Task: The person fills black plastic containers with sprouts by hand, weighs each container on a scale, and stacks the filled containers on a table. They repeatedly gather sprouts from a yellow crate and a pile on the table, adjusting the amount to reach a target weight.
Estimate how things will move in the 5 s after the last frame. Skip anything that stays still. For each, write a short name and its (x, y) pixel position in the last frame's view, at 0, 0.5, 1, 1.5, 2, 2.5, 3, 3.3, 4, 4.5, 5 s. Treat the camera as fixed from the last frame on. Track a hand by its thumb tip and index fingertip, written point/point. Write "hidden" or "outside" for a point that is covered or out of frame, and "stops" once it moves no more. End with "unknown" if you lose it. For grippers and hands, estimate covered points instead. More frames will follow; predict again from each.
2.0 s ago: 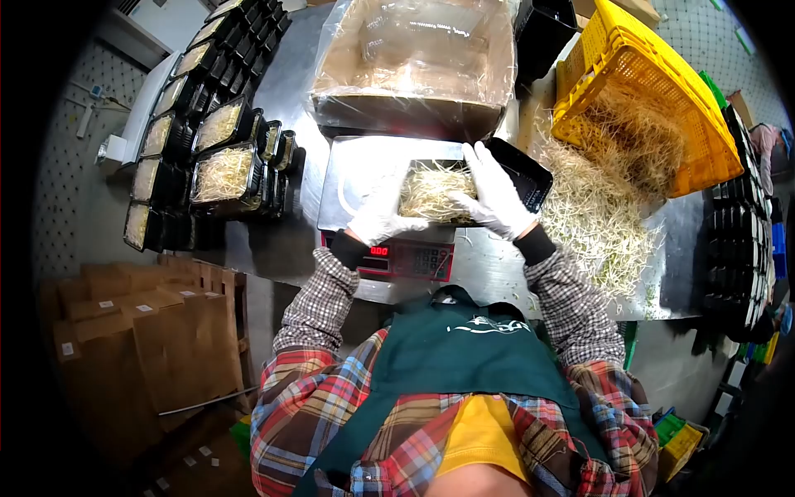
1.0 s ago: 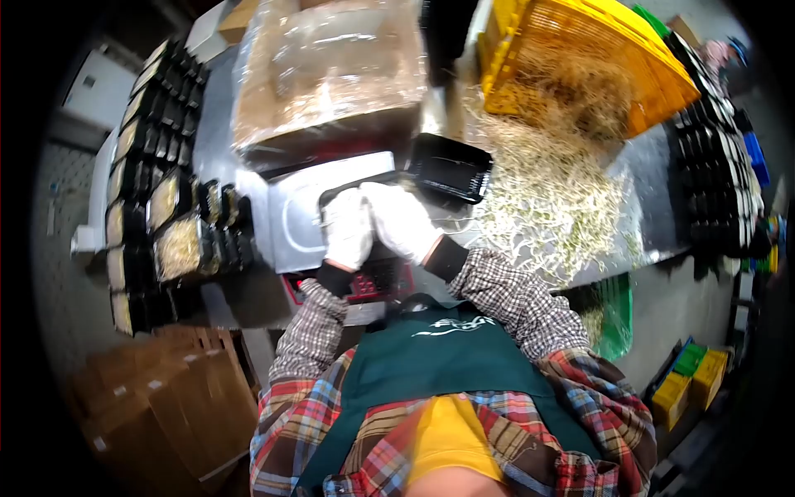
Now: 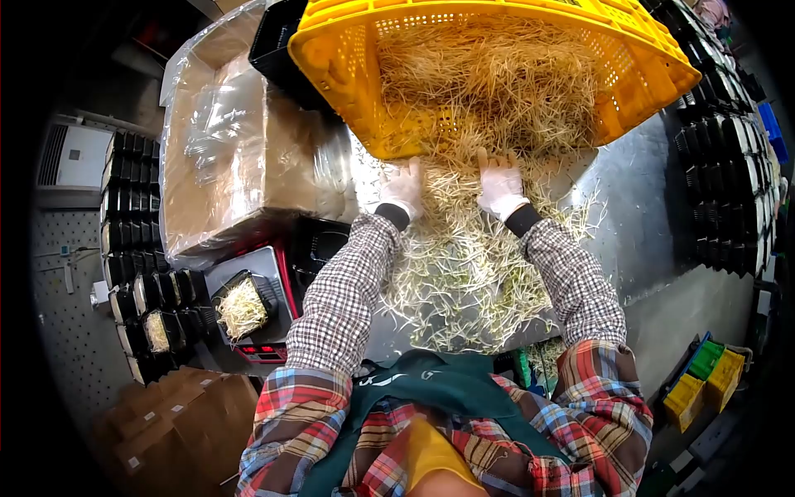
black plastic container: (244, 307) (244, 307) (244, 307) (244, 307) (244, 307) (244, 307) (256, 291) (251, 305) (254, 296) (247, 301) (237, 317)
bunch of sprouts: (452, 186) (476, 191) (432, 210) (463, 234) (420, 251) (410, 250) (315, 265) (224, 322) (243, 302) (242, 304) (232, 322)
small tuft of sprouts: hidden hidden hidden hidden hidden hidden hidden hidden hidden (283, 271) (260, 320)
left hand: (412, 198)/(415, 162) (418, 225)/(413, 181) (409, 223)/(405, 195) (430, 243)/(430, 238) (411, 318)/(402, 278) (364, 354)/(360, 350) (208, 316)/(198, 304) (203, 316)/(197, 291) (248, 316)/(225, 288) (246, 322)/(225, 289) (242, 342)/(224, 303)
right hand: (481, 193)/(486, 150) (517, 191)/(510, 167) (462, 206)/(442, 172) (495, 213)/(484, 212) (438, 263)/(433, 222) (425, 262)/(419, 227) (334, 299)/(319, 249) (238, 318)/(213, 296) (251, 293)/(234, 271) (325, 260)/(295, 231) (238, 324)/(229, 309)

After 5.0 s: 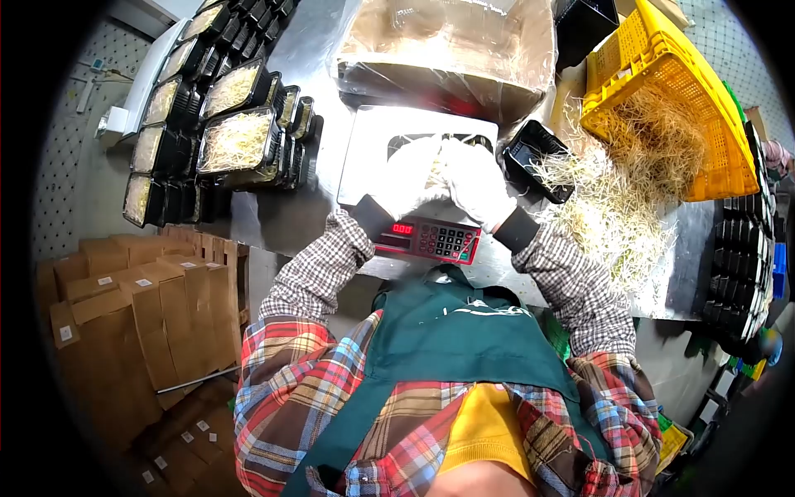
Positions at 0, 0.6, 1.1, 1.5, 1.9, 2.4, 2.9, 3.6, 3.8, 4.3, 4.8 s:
bunch of sprouts: (439, 165) (436, 167) (443, 169) (453, 169) (455, 167) (438, 167) (444, 162) stops
left hand: (454, 192)/(448, 139) (380, 137)/(389, 117) (435, 164)/(436, 142) (440, 164)/(444, 138) (436, 164)/(443, 139) (416, 180)/(396, 135) (437, 192)/(431, 131) (434, 192)/(428, 126) (437, 192)/(434, 133) (406, 176)/(406, 121) (441, 159)/(440, 131)
right hand: (445, 171)/(442, 149) (466, 177)/(468, 111) (445, 176)/(444, 139) (483, 173)/(485, 157) (540, 157)/(542, 157) (483, 162)/(470, 135) (456, 182)/(451, 139) (487, 195)/(485, 165) (496, 184)/(496, 177) (471, 156)/(463, 147) (455, 153)/(458, 129)

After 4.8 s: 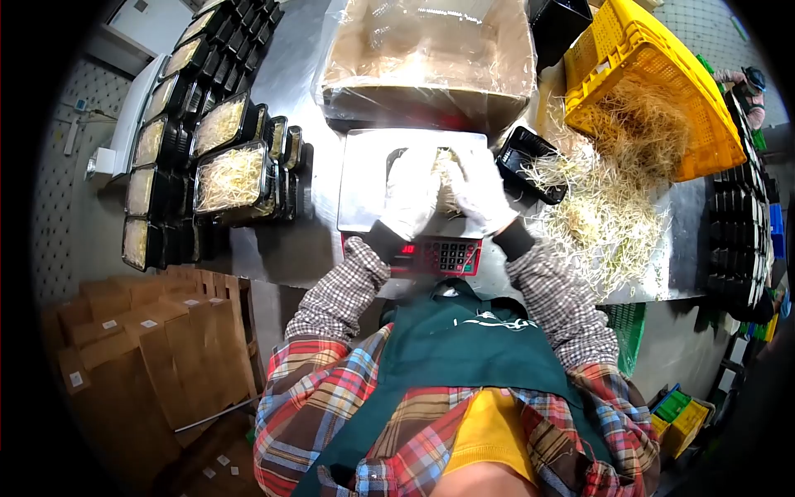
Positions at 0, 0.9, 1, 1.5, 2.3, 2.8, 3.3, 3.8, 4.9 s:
black plastic container: (437, 181) (437, 185) (437, 185) (437, 185) (437, 185) (437, 185) (441, 188) (440, 188) (343, 127)
clear plastic lid: hidden hidden hidden (337, 43) (327, 128) (423, 124) (443, 186) (442, 186) (334, 125)
bunch of sprouts: (443, 180) (436, 185) (436, 185) (436, 185) (436, 185) (436, 185) (446, 188) (451, 188) (338, 126)
left hand: (436, 178)/(432, 149) (383, 51)/(383, 54) (379, 53)/(376, 55) (335, 44)/(352, 33) (317, 104)/(338, 97) (364, 132)/(381, 131) (437, 156)/(433, 118) (440, 175)/(433, 150) (235, 156)/(225, 138)
right hand: (449, 169)/(450, 146) (559, 207)/(563, 191) (559, 221)/(562, 207) (542, 121)/(559, 91) (450, 167)/(441, 145) (498, 118)/(484, 107) (484, 152)/(488, 153) (477, 159)/(479, 165) (397, 114)/(390, 102)

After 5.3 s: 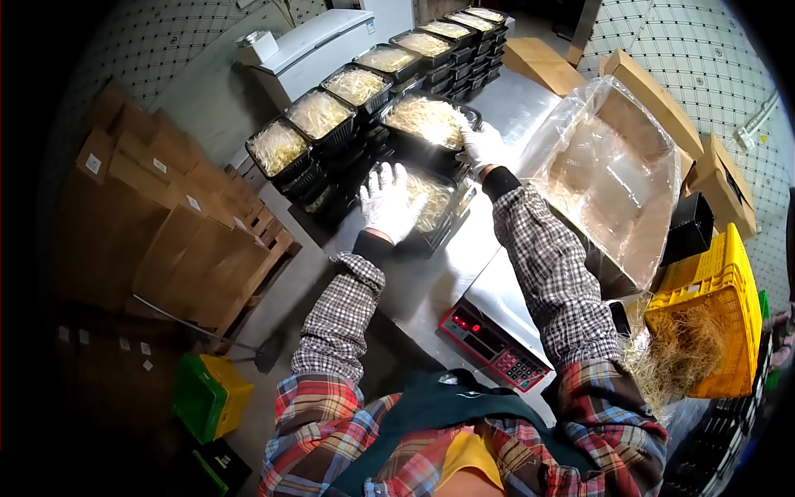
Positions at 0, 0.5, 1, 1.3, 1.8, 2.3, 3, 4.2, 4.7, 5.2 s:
black plastic container: (617, 318) (617, 318) (616, 340) (616, 331) (631, 338) (606, 407) (604, 407) (564, 309) stops
handful of sprouts: hidden hidden hidden hidden (628, 403) (673, 426) (611, 412) (570, 310) stops
bundle of sprouts: hidden hidden hidden hidden hidden hidden hidden hidden (687, 389) (671, 408)
left hand: (421, 196)/(396, 164) (428, 191)/(402, 161) (601, 357)/(614, 353) (605, 354)/(608, 350) (626, 355)/(633, 355) (586, 424)/(590, 422) (577, 392)/(578, 385) (670, 373)/(685, 346) (683, 389)/(677, 378) (675, 396)/(673, 373)
right hand: (458, 121)/(459, 124) (514, 157)/(516, 153) (581, 406)/(576, 403) (599, 455)/(598, 450) (614, 404)/(631, 386) (657, 426)/(665, 413) (630, 422)/(639, 413) (683, 376)/(692, 377) (680, 395)/(691, 388) (671, 414)/(684, 415)

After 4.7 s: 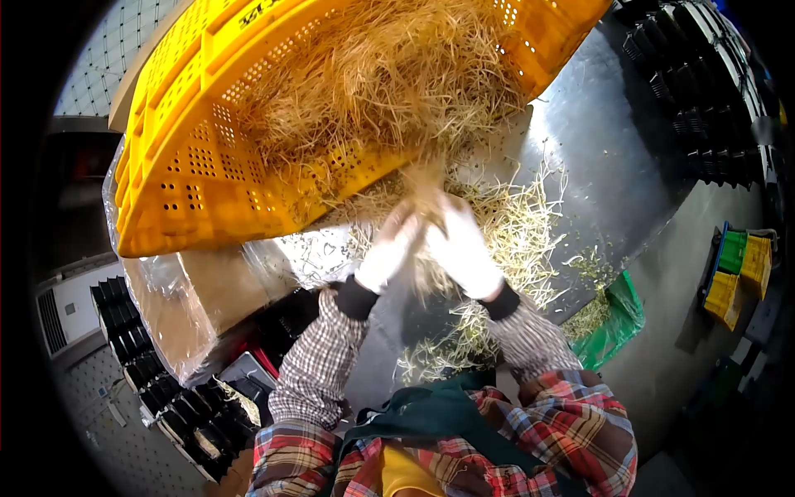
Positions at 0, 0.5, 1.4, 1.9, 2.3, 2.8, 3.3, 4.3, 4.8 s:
bundle of sprouts: (426, 211) (458, 243) (429, 217) (436, 230) (458, 287) (447, 288) (450, 300) (391, 254) (374, 246)
left hand: (420, 221)/(410, 198) (431, 235)/(392, 209) (408, 237)/(389, 220) (440, 238)/(423, 221) (431, 292)/(420, 272) (442, 289)/(440, 269) (445, 303)/(445, 288) (362, 265)/(355, 249) (372, 248)/(380, 243)
right hand: (433, 228)/(433, 191) (475, 240)/(514, 191) (420, 169)/(465, 145) (455, 253)/(453, 213) (495, 303)/(505, 254) (464, 301)/(468, 275) (460, 331)/(473, 296) (415, 221)/(435, 175) (386, 254)/(385, 224)

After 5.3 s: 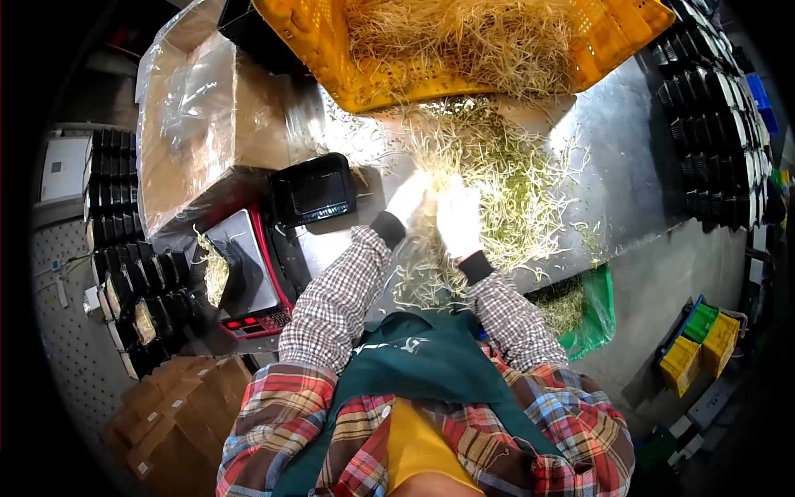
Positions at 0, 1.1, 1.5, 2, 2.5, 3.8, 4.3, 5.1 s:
bundle of sprouts: (435, 180) (417, 248) (404, 224) (394, 250) (402, 251) (278, 266) (205, 296) (225, 274)
left hand: (424, 180)/(429, 175) (396, 258)/(386, 221) (381, 257)/(369, 236) (390, 271)/(383, 218) (368, 254)/(372, 242) (205, 292)/(183, 282) (199, 304)/(189, 285) (229, 288)/(207, 260)
right hand: (439, 201)/(455, 176) (437, 233)/(403, 215) (433, 220)/(423, 200) (401, 269)/(393, 222) (442, 239)/(436, 232) (297, 303)/(278, 248) (218, 292)/(192, 283) (225, 264)/(227, 259)

